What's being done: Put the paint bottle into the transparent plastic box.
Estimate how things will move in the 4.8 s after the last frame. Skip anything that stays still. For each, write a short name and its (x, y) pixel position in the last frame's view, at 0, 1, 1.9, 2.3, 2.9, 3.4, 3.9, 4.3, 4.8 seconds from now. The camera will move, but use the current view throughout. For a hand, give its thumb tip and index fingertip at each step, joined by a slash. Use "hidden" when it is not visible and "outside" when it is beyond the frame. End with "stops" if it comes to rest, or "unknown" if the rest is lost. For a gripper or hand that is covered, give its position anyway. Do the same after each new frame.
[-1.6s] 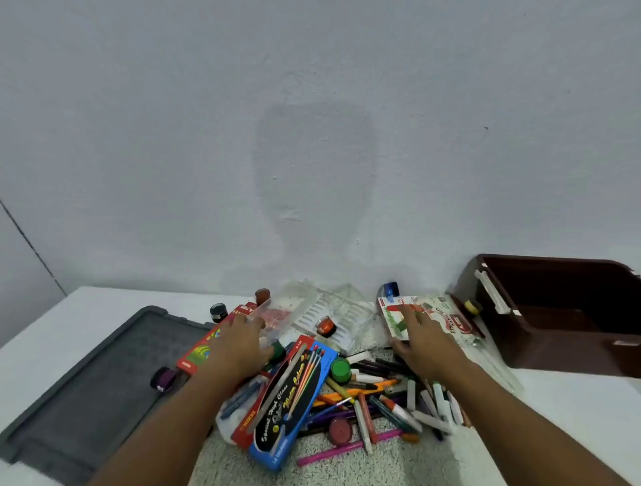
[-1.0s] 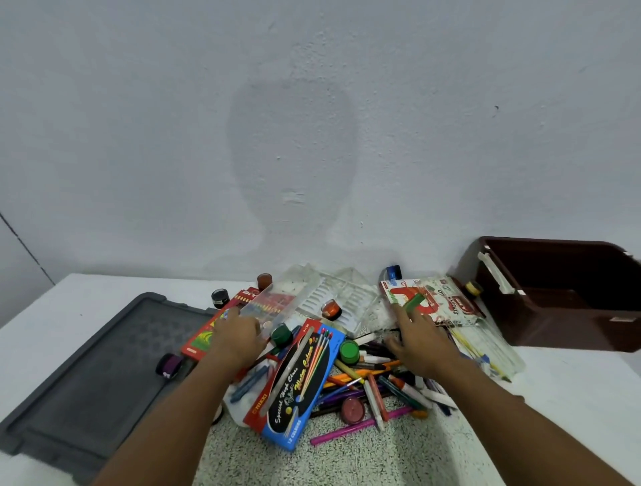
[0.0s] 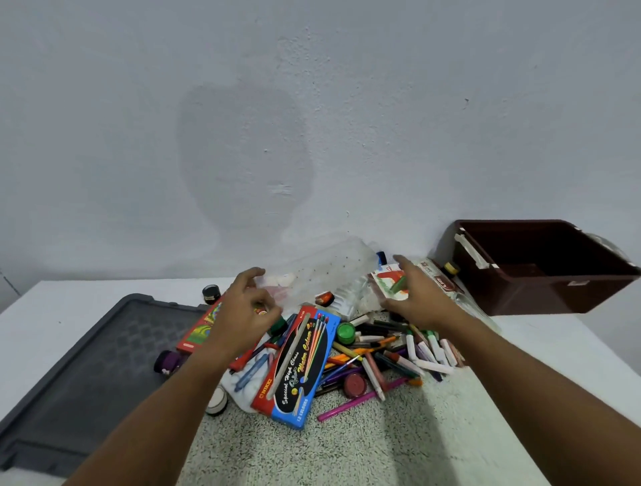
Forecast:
transparent plastic box: (314, 272) (435, 422) (417, 440) stops
lemon yellow paint bottle: (418, 317) (418, 317) (418, 317) (418, 317) (418, 317) (416, 315) (429, 313) (459, 344) (473, 371)
left hand: (279, 306)/(275, 312) (377, 459)/(377, 396) outside/(348, 428) outside/(344, 439) outside/(346, 434) (350, 485)/(344, 433) (349, 485)/(343, 432) outside/(345, 432) (356, 483)/(344, 435)
right hand: (380, 298)/(395, 253) (498, 461)/(462, 379) (474, 475)/(446, 394) (475, 455)/(451, 391) (427, 323)/(421, 298) (421, 320)/(412, 298) (424, 320)/(420, 297) (454, 358)/(454, 333) (458, 382)/(460, 358)

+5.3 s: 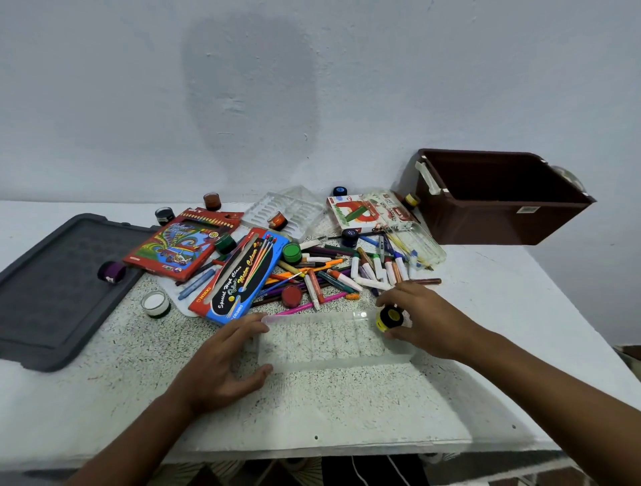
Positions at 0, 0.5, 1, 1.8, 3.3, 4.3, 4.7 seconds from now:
golden yellow paint bottle: (412, 200) (412, 200) (412, 200) hidden (370, 187) (386, 314) (394, 335)
left hand: (272, 367)/(272, 331) (270, 366)/(270, 327) (261, 347)/(265, 326) (248, 325)/(251, 315) (248, 326)/(252, 323) (274, 367)/(271, 337) (274, 372)/(270, 337)
right hand: (384, 330)/(374, 303) (386, 330)/(376, 309) (385, 336)/(373, 310) (405, 202)/(400, 194) (370, 188)/(378, 179) (381, 328)/(368, 300) (390, 350)/(377, 328)

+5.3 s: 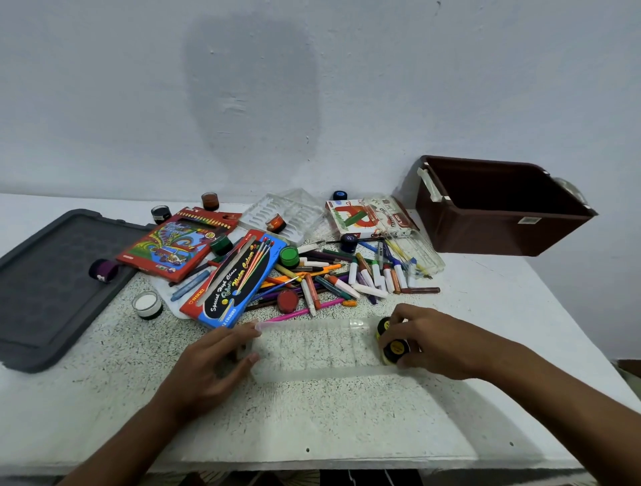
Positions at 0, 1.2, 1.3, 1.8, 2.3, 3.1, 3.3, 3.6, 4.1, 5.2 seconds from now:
dark blue paint bottle: (348, 243) (346, 248) (347, 247) (365, 242) (365, 304) (367, 332) stops
left hand: (255, 353)/(262, 332) (246, 346)/(251, 331) (245, 345)/(250, 329) (246, 346)/(251, 330) (247, 348)/(253, 332) (246, 347)/(253, 333) (246, 346)/(252, 332) (245, 344)/(251, 332) (244, 337)/(250, 332) (242, 334)/(249, 329)
right hand: (394, 361)/(375, 343) (336, 256)/(337, 237) (337, 255)/(338, 238) (354, 249)/(353, 243) (359, 316)/(348, 295) (361, 346)/(349, 319) (362, 345)/(350, 318) (360, 348)/(347, 321) (342, 215)/(339, 200) (327, 197)/(323, 188)

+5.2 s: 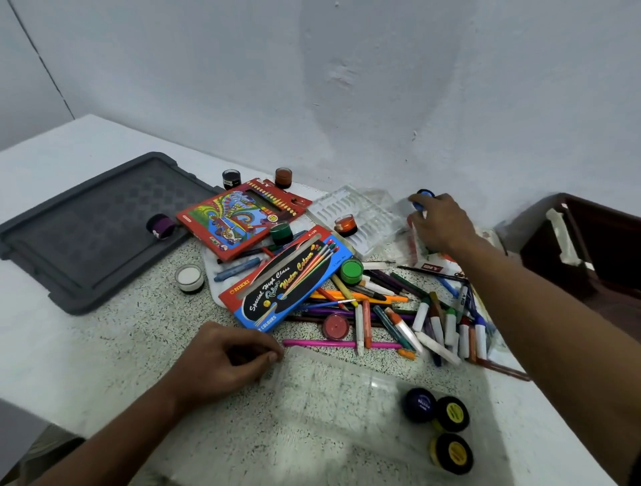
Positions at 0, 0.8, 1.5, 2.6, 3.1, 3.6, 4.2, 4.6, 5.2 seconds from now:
light blue paint bottle: (423, 199) (444, 381) (426, 441) (420, 437) stops
red paint bottle: (335, 327) (335, 327) (335, 327) (335, 327) (337, 328) (341, 326) (373, 349) (385, 398) (389, 390)
left hand: (274, 355)/(284, 349) (287, 388)/(293, 357) (293, 416)/(294, 370) (292, 407)/(293, 364) (346, 345)/(352, 306) (355, 331)/(353, 311) (380, 361)/(388, 330) (386, 409)/(396, 376) (388, 399)/(404, 365)
right hand: (414, 211)/(411, 197) (433, 396)/(435, 363) (420, 456)/(413, 409) (416, 462)/(419, 392) (416, 467)/(428, 381) (418, 468)/(431, 380) (416, 468)/(429, 379) (412, 467)/(426, 380) (413, 457)/(430, 372)

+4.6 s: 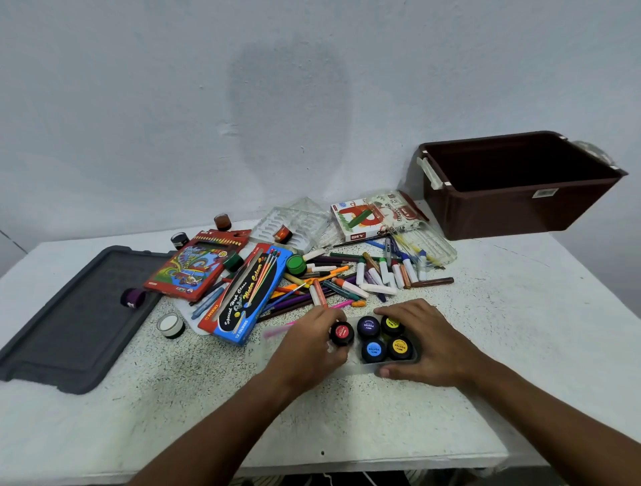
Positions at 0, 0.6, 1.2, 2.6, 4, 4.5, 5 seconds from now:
transparent plastic box: (339, 351) (337, 347) (335, 342) (336, 344) (337, 344) (332, 336) (331, 337)
red paint bottle: (342, 334) (343, 328) (341, 317) stops
light green paint bottle: (295, 265) (295, 265) (300, 266) (346, 334) (347, 346) (344, 338) (344, 338)
left hand: (350, 344)/(348, 318) (350, 337)/(353, 309) (286, 275)/(303, 239) (355, 358)/(349, 323) (354, 355)/(362, 319) (296, 250)/(296, 238) (287, 235)/(275, 238)
right hand: (378, 371)/(372, 311) (378, 365)/(374, 305) (379, 361)/(377, 301) (379, 360)/(377, 301) (380, 362)/(377, 304) (375, 351)/(371, 298) (374, 349)/(371, 296)

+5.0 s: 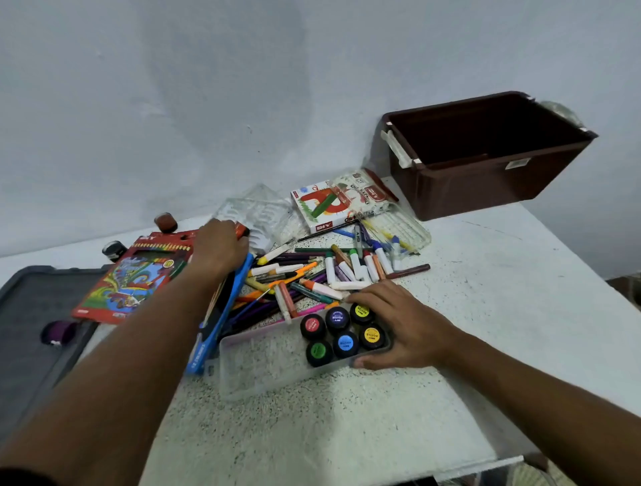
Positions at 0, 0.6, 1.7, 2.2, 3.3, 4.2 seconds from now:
orange paint bottle: (240, 230) (249, 229) (267, 319) (284, 338) stops
white paint bottle: (109, 362) (109, 362) (109, 362) (109, 362) (109, 362) (122, 363)
left hand: (243, 234)/(229, 238) (258, 239)/(245, 219) (287, 331)/(278, 300) (297, 344)/(294, 317) (159, 332)/(169, 313) (136, 374)/(114, 352)

